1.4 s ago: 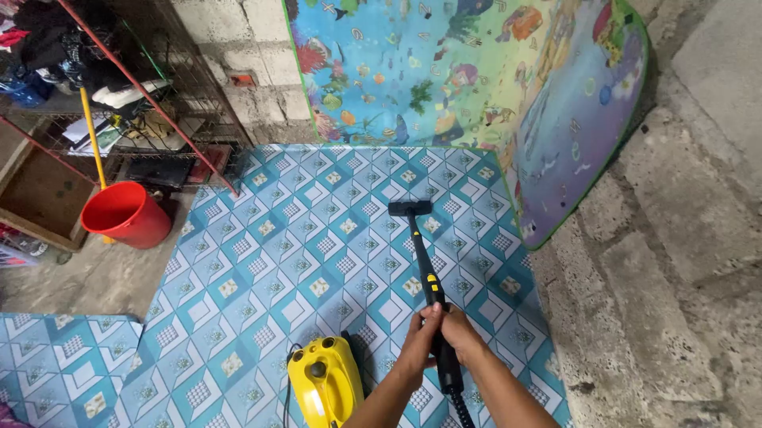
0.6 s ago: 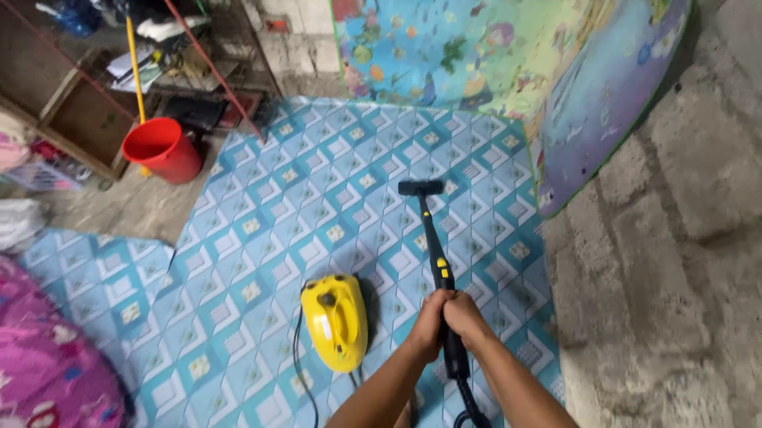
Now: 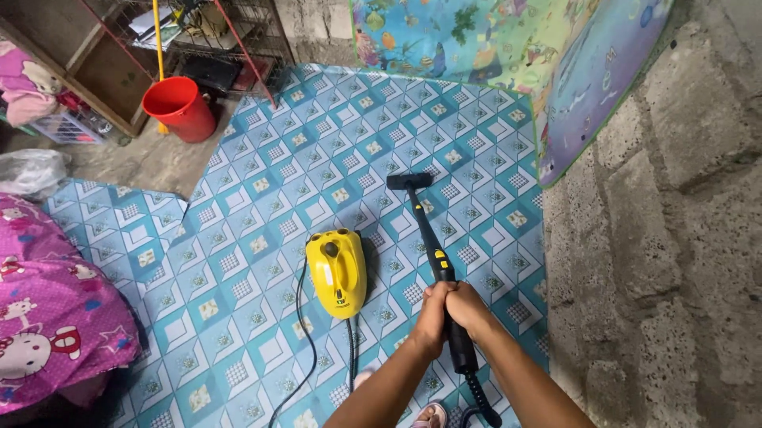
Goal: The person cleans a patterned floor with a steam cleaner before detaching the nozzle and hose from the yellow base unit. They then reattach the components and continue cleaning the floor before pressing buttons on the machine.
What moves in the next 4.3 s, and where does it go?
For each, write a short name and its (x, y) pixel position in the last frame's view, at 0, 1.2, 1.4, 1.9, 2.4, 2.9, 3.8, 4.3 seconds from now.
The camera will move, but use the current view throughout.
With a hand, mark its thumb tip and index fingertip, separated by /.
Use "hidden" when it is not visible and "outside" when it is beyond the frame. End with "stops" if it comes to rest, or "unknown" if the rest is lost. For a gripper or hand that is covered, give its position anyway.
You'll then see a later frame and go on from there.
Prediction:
black steam cleaner wand with floor nozzle and hose: (433, 247) (376, 264) (379, 277) (404, 328) (420, 345) (420, 351) (397, 258) (405, 199)
left hand: (451, 284)/(451, 285) (379, 312)/(391, 315) (381, 328)/(392, 329) (413, 386)/(424, 383) (434, 404)/(441, 399) (427, 397)/(438, 401) (393, 299)/(405, 311) (405, 227)/(411, 245)
right hand: (432, 288)/(428, 297) (366, 312)/(371, 320) (364, 330)/(369, 339) (391, 385)/(395, 392) (411, 402)/(412, 410) (414, 412)/(416, 425) (386, 313)/(392, 321) (393, 241)/(399, 252)

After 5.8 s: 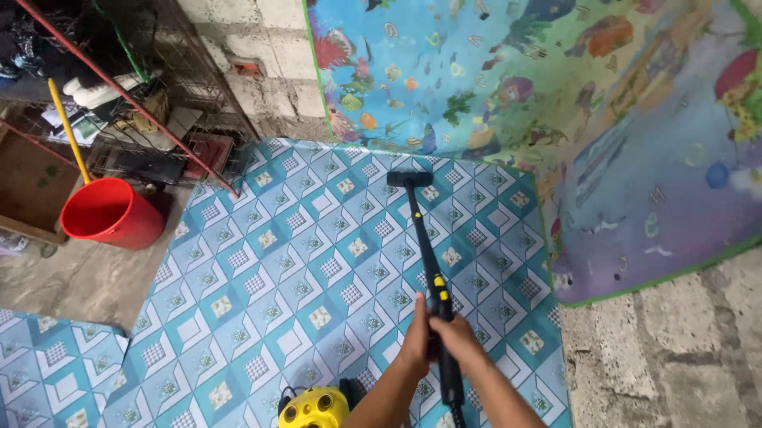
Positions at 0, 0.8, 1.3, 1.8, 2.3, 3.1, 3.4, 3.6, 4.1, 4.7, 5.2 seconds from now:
black steam cleaner wand with floor nozzle and hose: (432, 266) (460, 266) (493, 323) (493, 338) (464, 278) (393, 220) (392, 224) (393, 231) (413, 224) (409, 209) (319, 217)
left hand: (418, 296)/(449, 315) (456, 317)/(486, 329) (495, 372)/(527, 380) (497, 380)/(522, 389) (464, 315)/(488, 323) (398, 253)/(431, 259) (396, 260)/(427, 262) (396, 266)/(430, 271) (403, 243)/(437, 248) (434, 226)/(444, 235) (339, 233)/(355, 237)
right hand: (431, 317)/(427, 322) (471, 288)/(472, 322) (509, 328)/(507, 370) (501, 349)/(503, 379) (472, 289)/(470, 320) (398, 242)/(405, 268) (395, 247)/(397, 265) (398, 255)/(397, 272) (423, 246)/(428, 267) (430, 242)/(426, 250) (332, 249)/(337, 258)

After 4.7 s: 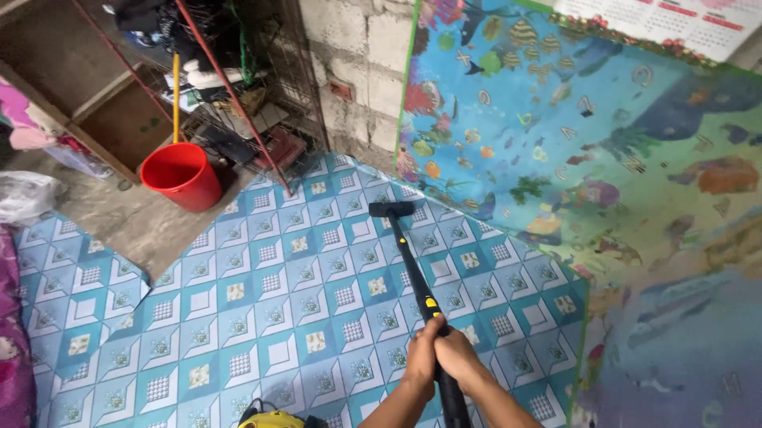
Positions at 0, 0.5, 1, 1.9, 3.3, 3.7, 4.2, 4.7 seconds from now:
black steam cleaner wand with floor nozzle and hose: (420, 287) (329, 258) (290, 241) (354, 333) (504, 338) (506, 309) (510, 306) (526, 364)
left hand: (438, 318)/(447, 329) (340, 283)/(357, 291) (286, 270)/(304, 279) (338, 385)/(357, 386) (494, 377)/(497, 385) (497, 338)/(502, 367) (522, 348)/(499, 354) (524, 421)/(504, 418)
right hand: (429, 331)/(422, 336) (329, 296)/(331, 306) (284, 282)/(289, 289) (339, 379)/(351, 383) (478, 371)/(474, 382) (475, 339)/(475, 352) (482, 331)/(482, 349) (496, 397)/(495, 415)

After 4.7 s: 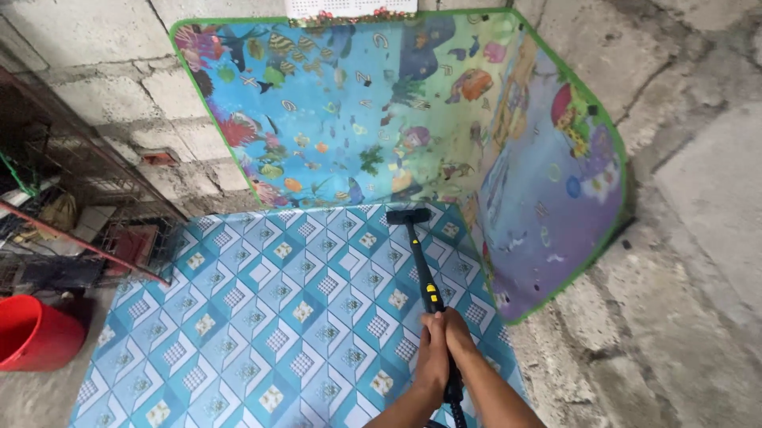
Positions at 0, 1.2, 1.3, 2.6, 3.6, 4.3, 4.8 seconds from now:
black steam cleaner wand with floor nozzle and hose: (426, 278) (509, 286) (509, 283) (504, 295) (543, 373) outside outside
left hand: (436, 315)/(432, 326) (553, 322)/(529, 331) (550, 315)/(524, 329) (526, 347)/(523, 346) outside outside outside
right hand: (423, 317)/(432, 330) (506, 321)/(513, 334) (505, 317)/(512, 331) (514, 350)/(525, 350) (539, 421)/(546, 426) outside outside

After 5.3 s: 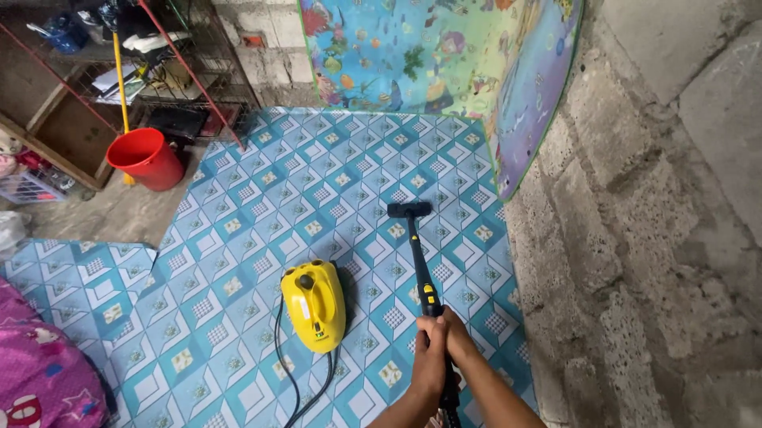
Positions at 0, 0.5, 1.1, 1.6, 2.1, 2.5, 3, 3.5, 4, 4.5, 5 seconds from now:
black steam cleaner wand with floor nozzle and hose: (424, 276) (415, 235) (374, 242) (321, 263) (290, 270) (296, 249) (279, 217) (218, 229) (144, 227) (85, 221) (95, 188)
left hand: (439, 319)/(432, 329) (434, 268)/(437, 284) (389, 275)/(391, 291) (322, 301)/(320, 311) (278, 311)/(284, 323) (293, 282)/(306, 297) (291, 237)/(300, 255) (241, 246)/(248, 260) (152, 244)/(174, 257) (63, 243)/(93, 260) (63, 205)/(94, 224)
right hand: (421, 322)/(430, 329) (419, 279)/(427, 282) (378, 287)/(389, 293) (317, 302)/(326, 308) (280, 312)/(291, 320) (295, 291)/(311, 290) (291, 256)/(297, 258) (239, 262)/(249, 265) (165, 265)/(179, 266) (90, 258)/(103, 268) (96, 225)/(118, 232)

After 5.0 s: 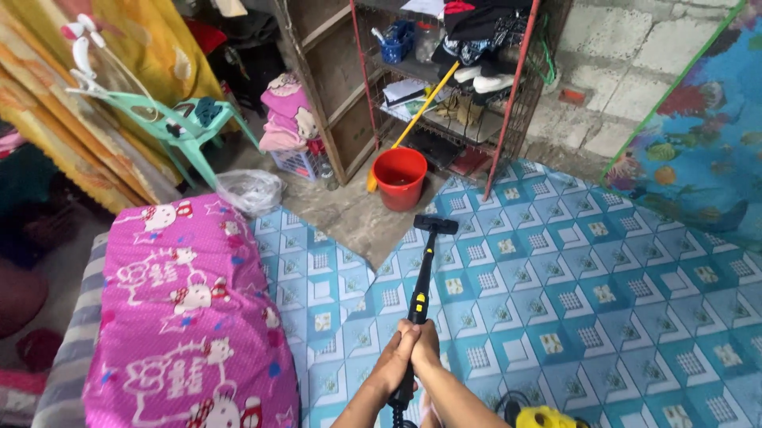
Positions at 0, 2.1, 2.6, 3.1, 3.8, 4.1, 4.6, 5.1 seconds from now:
black steam cleaner wand with floor nozzle and hose: (423, 285) (414, 241) (424, 267) (430, 279) stops
left hand: (415, 325)/(414, 335) (392, 280)/(393, 275) (411, 323)/(406, 303) (414, 326)/(411, 304) (417, 319)/(414, 299) (421, 312)/(418, 298) stops

